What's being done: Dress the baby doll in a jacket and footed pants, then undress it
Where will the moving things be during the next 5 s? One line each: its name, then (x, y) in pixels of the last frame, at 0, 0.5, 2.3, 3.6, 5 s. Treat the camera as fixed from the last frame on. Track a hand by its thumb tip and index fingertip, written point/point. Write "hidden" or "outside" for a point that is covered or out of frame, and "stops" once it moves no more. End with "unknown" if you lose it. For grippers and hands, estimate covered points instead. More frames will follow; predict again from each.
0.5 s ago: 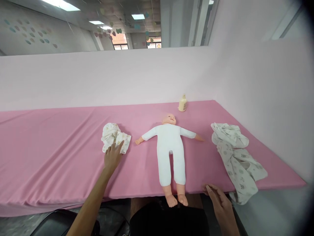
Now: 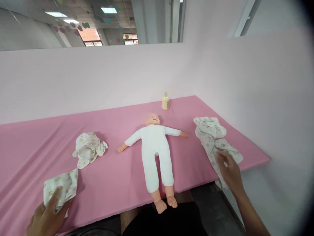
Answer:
white baby jacket with gray print: (210, 127) (210, 127) (124, 164) (168, 139) outside
right hand: (217, 155)/(216, 152) (213, 139)/(215, 139) (158, 136)/(159, 140) (211, 105)/(224, 94) (161, 203)/(176, 197)

